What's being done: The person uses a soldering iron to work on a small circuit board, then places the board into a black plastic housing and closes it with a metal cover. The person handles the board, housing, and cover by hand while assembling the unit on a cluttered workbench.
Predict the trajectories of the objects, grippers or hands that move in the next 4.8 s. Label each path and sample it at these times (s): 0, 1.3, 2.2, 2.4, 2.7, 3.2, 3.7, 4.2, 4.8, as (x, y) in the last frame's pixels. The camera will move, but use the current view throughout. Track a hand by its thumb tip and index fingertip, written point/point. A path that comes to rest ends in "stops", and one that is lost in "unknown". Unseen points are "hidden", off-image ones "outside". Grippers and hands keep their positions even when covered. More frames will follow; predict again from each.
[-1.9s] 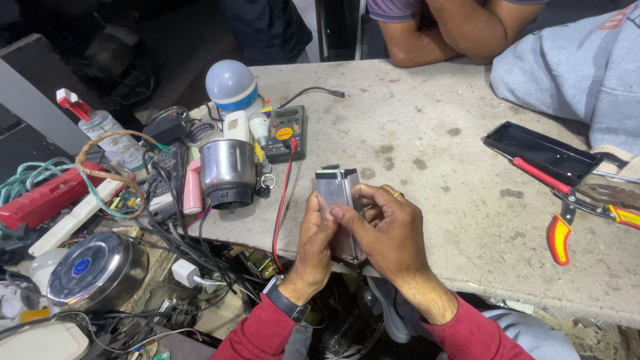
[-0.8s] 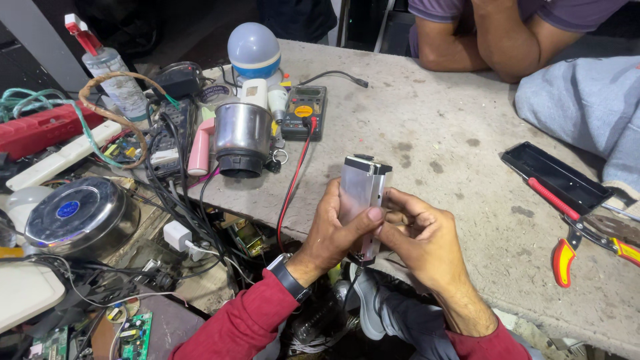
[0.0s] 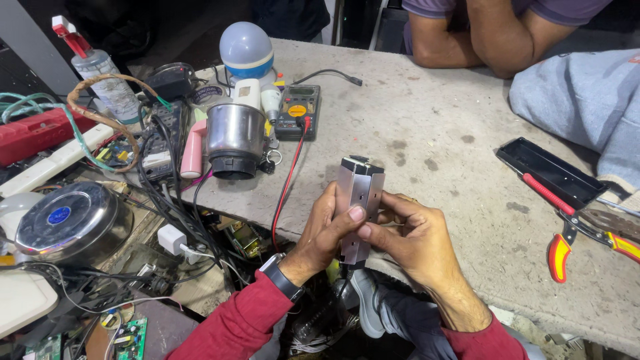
metal-covered power adapter circuit board: (357, 208) (353, 208) (348, 213) (351, 217) (360, 233) (359, 225) (454, 260) (612, 294) outside
left hand: (358, 210)/(365, 189) (367, 222)/(362, 200) (341, 193)/(355, 186) (341, 200)/(355, 195) (343, 207)/(347, 211) (329, 193)/(334, 214) (463, 242)/(447, 226) (639, 260)/(613, 247) outside
right hand: (364, 231)/(366, 196) (364, 257)/(358, 222) (350, 235)/(362, 212) (356, 244)/(364, 219) (360, 258)/(367, 246) (354, 250)/(363, 223) (478, 280)/(461, 261) (604, 304)/(576, 270) outside

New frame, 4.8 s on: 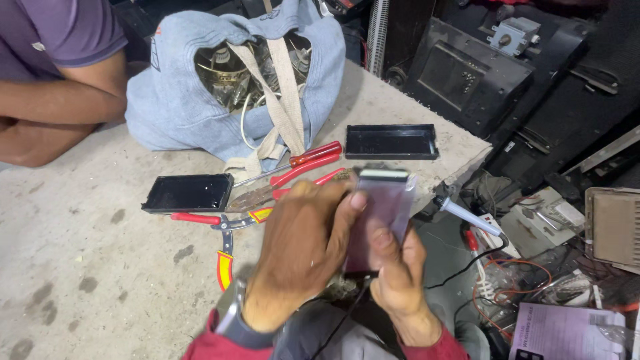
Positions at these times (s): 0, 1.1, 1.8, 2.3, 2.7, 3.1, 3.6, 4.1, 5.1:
metal-covered power adapter circuit board: (380, 220) (403, 198) (262, 258) outside outside outside outside (208, 309) (144, 359)
black plastic housing half: (391, 142) (252, 197) outside outside outside outside outside outside outside
left hand: (350, 197)/(347, 190) (259, 227)/(247, 159) outside outside outside outside outside outside/(102, 298) outside
right hand: (385, 236)/(376, 203) (394, 217)/(397, 187) (265, 278)/(277, 249) outside/(180, 347) outside/(196, 340) (237, 315)/(219, 296) outside/(179, 357) (244, 330)/(203, 305) outside/(136, 356)

